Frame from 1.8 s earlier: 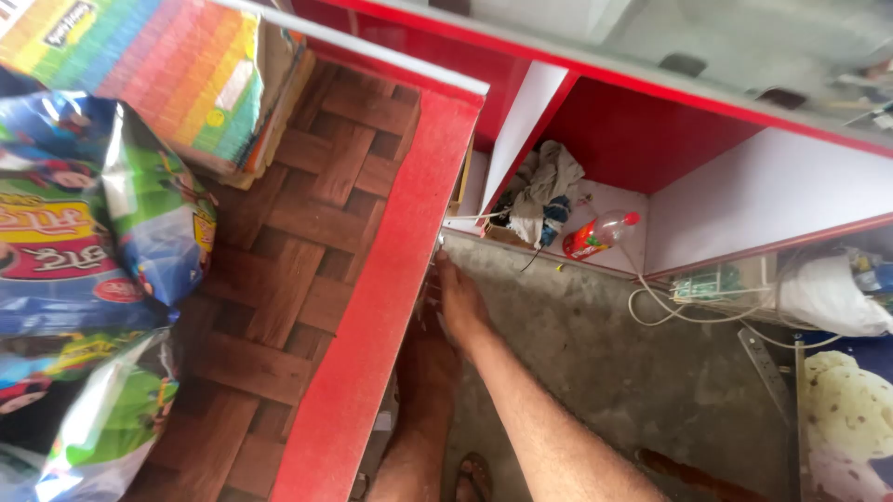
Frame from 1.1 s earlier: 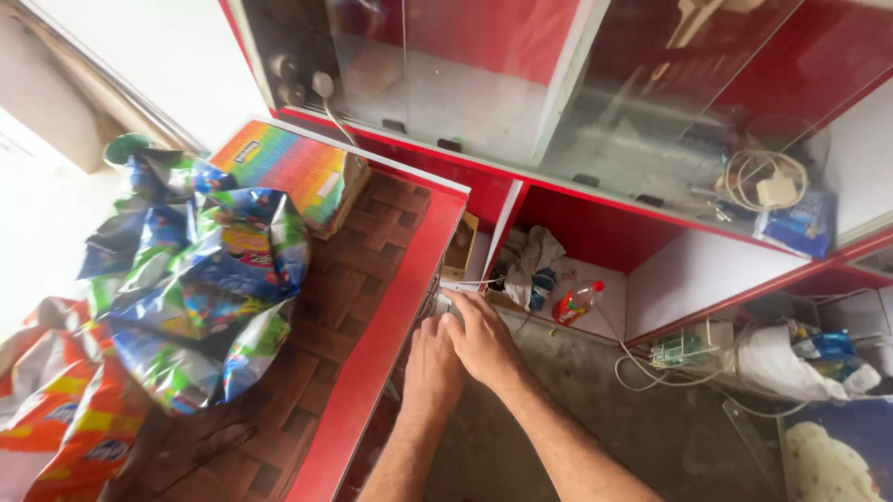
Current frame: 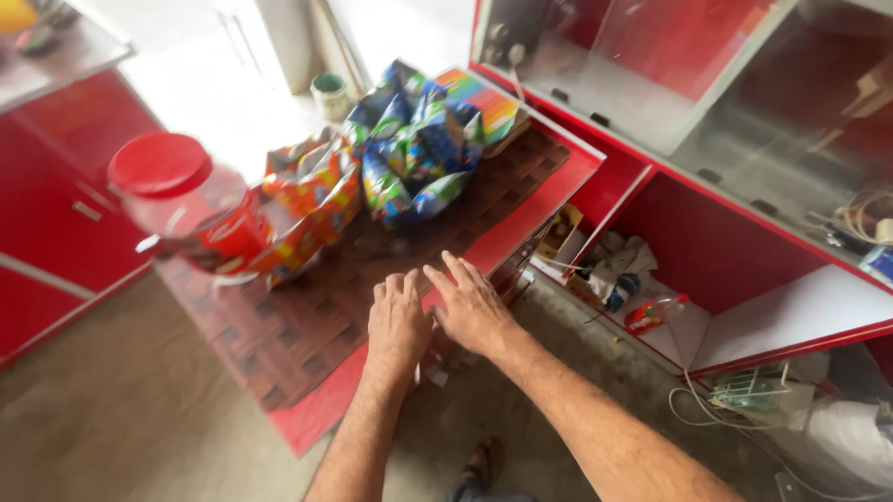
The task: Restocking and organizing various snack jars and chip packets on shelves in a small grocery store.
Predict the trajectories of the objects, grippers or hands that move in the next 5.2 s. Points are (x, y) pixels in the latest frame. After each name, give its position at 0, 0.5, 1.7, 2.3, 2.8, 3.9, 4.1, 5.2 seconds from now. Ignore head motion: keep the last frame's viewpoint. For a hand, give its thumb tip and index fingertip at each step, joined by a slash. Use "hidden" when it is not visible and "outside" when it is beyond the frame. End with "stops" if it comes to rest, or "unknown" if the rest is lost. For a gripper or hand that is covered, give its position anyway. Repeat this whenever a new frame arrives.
left hand: (429, 315)/(415, 271) (327, 347)/(309, 308) (231, 344)/(198, 324) (101, 431)/(55, 414) (21, 451)/outside outside outside outside
right hand: (434, 312)/(430, 268) (327, 342)/(312, 303) (223, 336)/(188, 311) (97, 430)/(49, 406) (17, 445)/outside outside outside outside

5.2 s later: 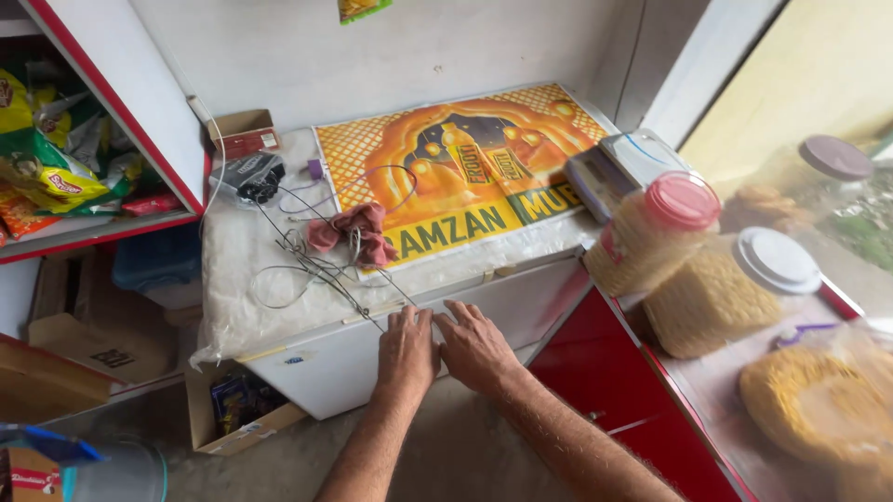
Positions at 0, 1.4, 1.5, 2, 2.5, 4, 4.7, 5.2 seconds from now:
pink cloth: (352, 234) (318, 263) (322, 263) (318, 271) (311, 268) (244, 333) (309, 333) (342, 313)
bunch of metal wire hangers: (324, 268) (235, 283) (232, 278) (222, 282) (209, 290) (157, 290) stops
left hand: (434, 344)/(428, 312) (270, 297)/(271, 273) (263, 297)/(265, 275) (289, 310)/(251, 284) (260, 319)/(231, 289) (232, 321)/(208, 298) (295, 295)/(297, 277) (316, 298)/(314, 278)
right hand: (444, 348)/(437, 313) (330, 284)/(329, 277) (337, 276)/(339, 267) (332, 293)/(332, 265) (307, 280)/(311, 267) (248, 338)/(240, 315) (329, 326)/(320, 313) (320, 327)/(324, 317)

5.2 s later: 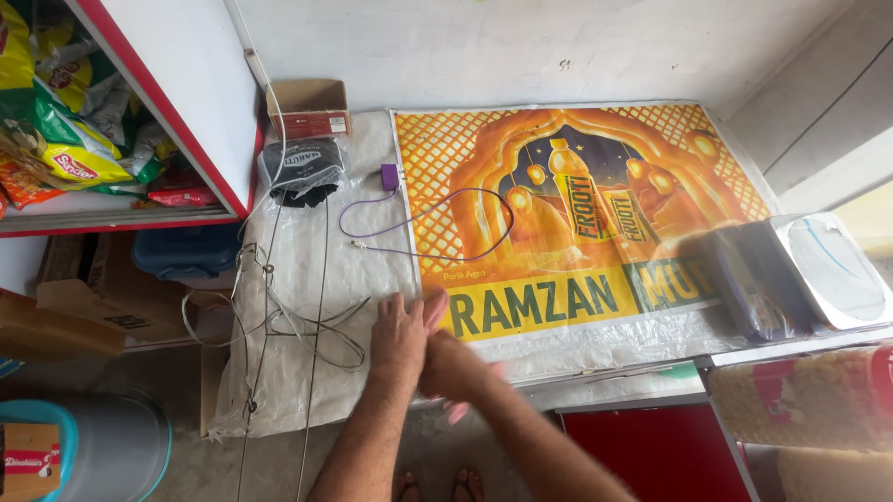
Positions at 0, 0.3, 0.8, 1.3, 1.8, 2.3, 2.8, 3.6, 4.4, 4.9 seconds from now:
pink cloth: (446, 349) (468, 364) (424, 353) (413, 350) (406, 344) (404, 331) (399, 325) (400, 333) (366, 277) (366, 277)
purple charger with cable: (389, 177) (389, 177) (389, 177) (389, 177) (389, 177) (389, 177) (389, 177) (389, 177) (337, 168) (336, 152)
left hand: (419, 329)/(416, 301) (411, 344)/(411, 317) (419, 380)/(414, 320) (419, 400)/(403, 353) (407, 372)/(400, 343) (403, 354)/(397, 334) (403, 343)/(397, 331) (404, 318)/(390, 290) (358, 220)/(353, 193) (355, 174)/(351, 188)
right hand: (425, 370)/(427, 354) (499, 342)/(501, 324) (419, 372)/(410, 352) (415, 389)/(405, 364) (420, 376)/(410, 362) (417, 363)/(401, 339) (412, 358)/(401, 333) (403, 317)/(403, 304) (362, 218)/(366, 196) (348, 202)/(359, 173)

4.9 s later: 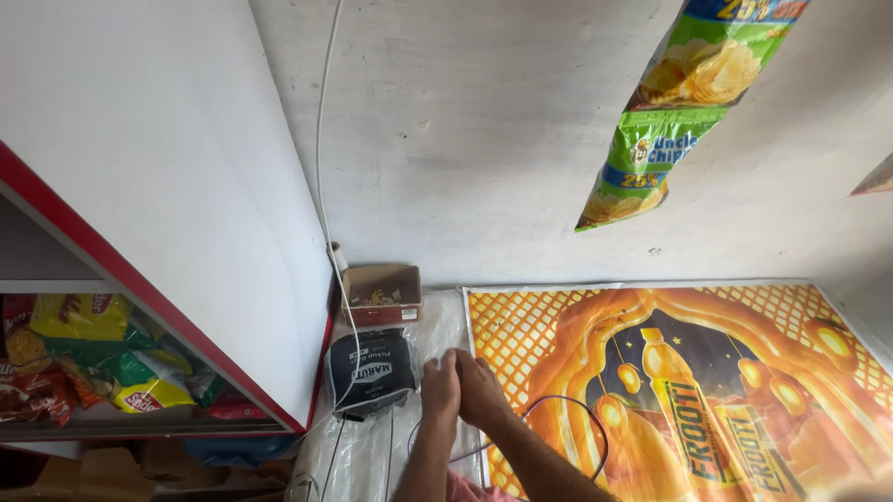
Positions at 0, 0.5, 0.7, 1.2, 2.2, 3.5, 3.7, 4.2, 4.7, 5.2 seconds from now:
purple charger with cable: (455, 365) (459, 356) (458, 343) (431, 237) (411, 72) (405, 63) (404, 64) (383, 69) (385, 71) (380, 95)
left hand: (451, 353)/(443, 359) (440, 344)/(441, 339) (436, 332)/(434, 327) (412, 234)/(401, 219) (397, 90)/(378, 78) (388, 76)/(387, 66) (384, 77)/(383, 68) (367, 82)/(363, 77) (365, 81)/(361, 78) (360, 105)/(357, 99)
right hand: (446, 387)/(456, 352) (459, 369)/(454, 340) (457, 357)/(454, 327) (435, 261)/(430, 218) (412, 154)/(423, 87) (424, 138)/(435, 60) (422, 140)/(429, 57) (407, 149)/(412, 50) (406, 156)/(415, 60) (404, 185)/(413, 86)

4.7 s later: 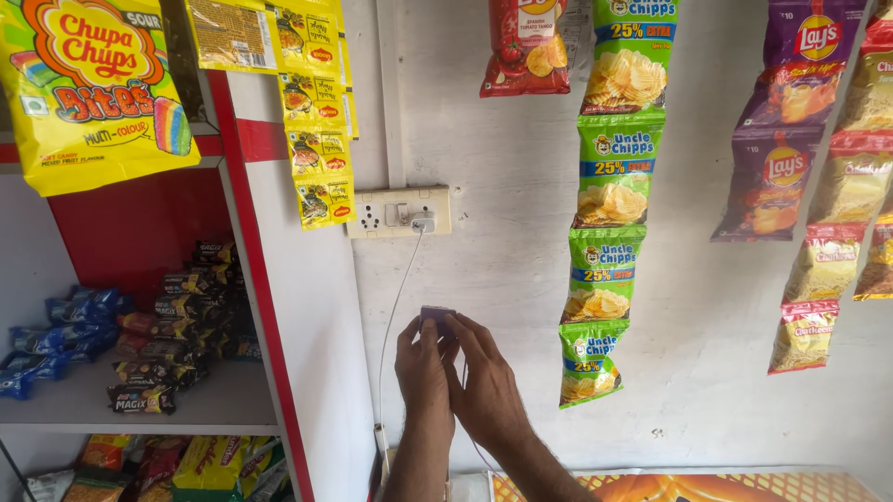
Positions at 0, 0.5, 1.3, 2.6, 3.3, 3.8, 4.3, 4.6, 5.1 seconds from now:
purple charger with cable: (437, 318) (434, 327) (431, 351) outside outside outside outside outside outside
left hand: (426, 322)/(424, 319) (423, 334)/(421, 329) (418, 363)/(423, 354) outside outside outside outside outside outside
right hand: (444, 360)/(451, 315) (442, 376)/(449, 326) (437, 403)/(444, 359) outside outside outside outside outside outside

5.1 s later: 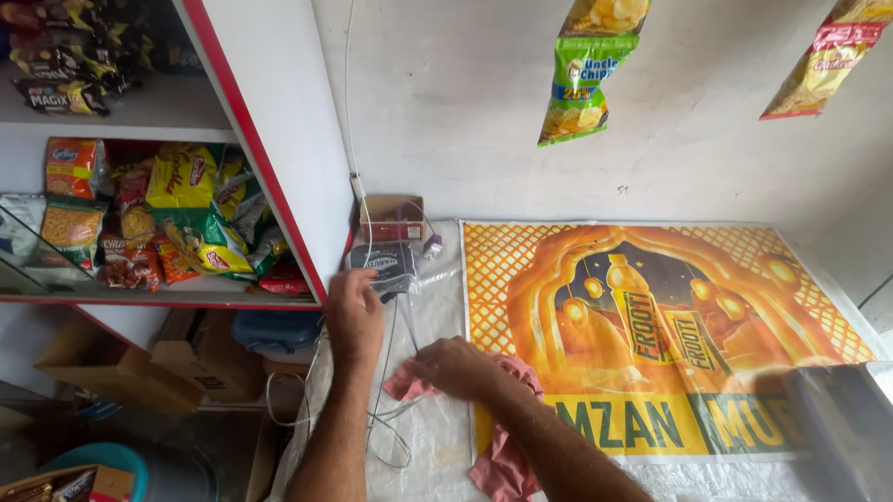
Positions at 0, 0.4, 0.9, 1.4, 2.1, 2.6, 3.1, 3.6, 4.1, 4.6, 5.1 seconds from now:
purple charger with cable: (433, 245) (445, 256) (457, 253) (476, 218) stops
square snack jar with red lid: hidden hidden hidden outside outside outside outside outside outside outside (875, 379)
left hand: (376, 282)/(376, 276) (425, 299)/(426, 330) (420, 266)/(405, 263) (447, 263)/(445, 251) (674, 331)/(672, 323) outside outside outside outside outside outside
right hand: (415, 357)/(420, 369) (443, 286)/(452, 297) (415, 333)/(419, 307) (464, 316)/(477, 292) (674, 350)/(697, 334) outside outside outside outside outside outside

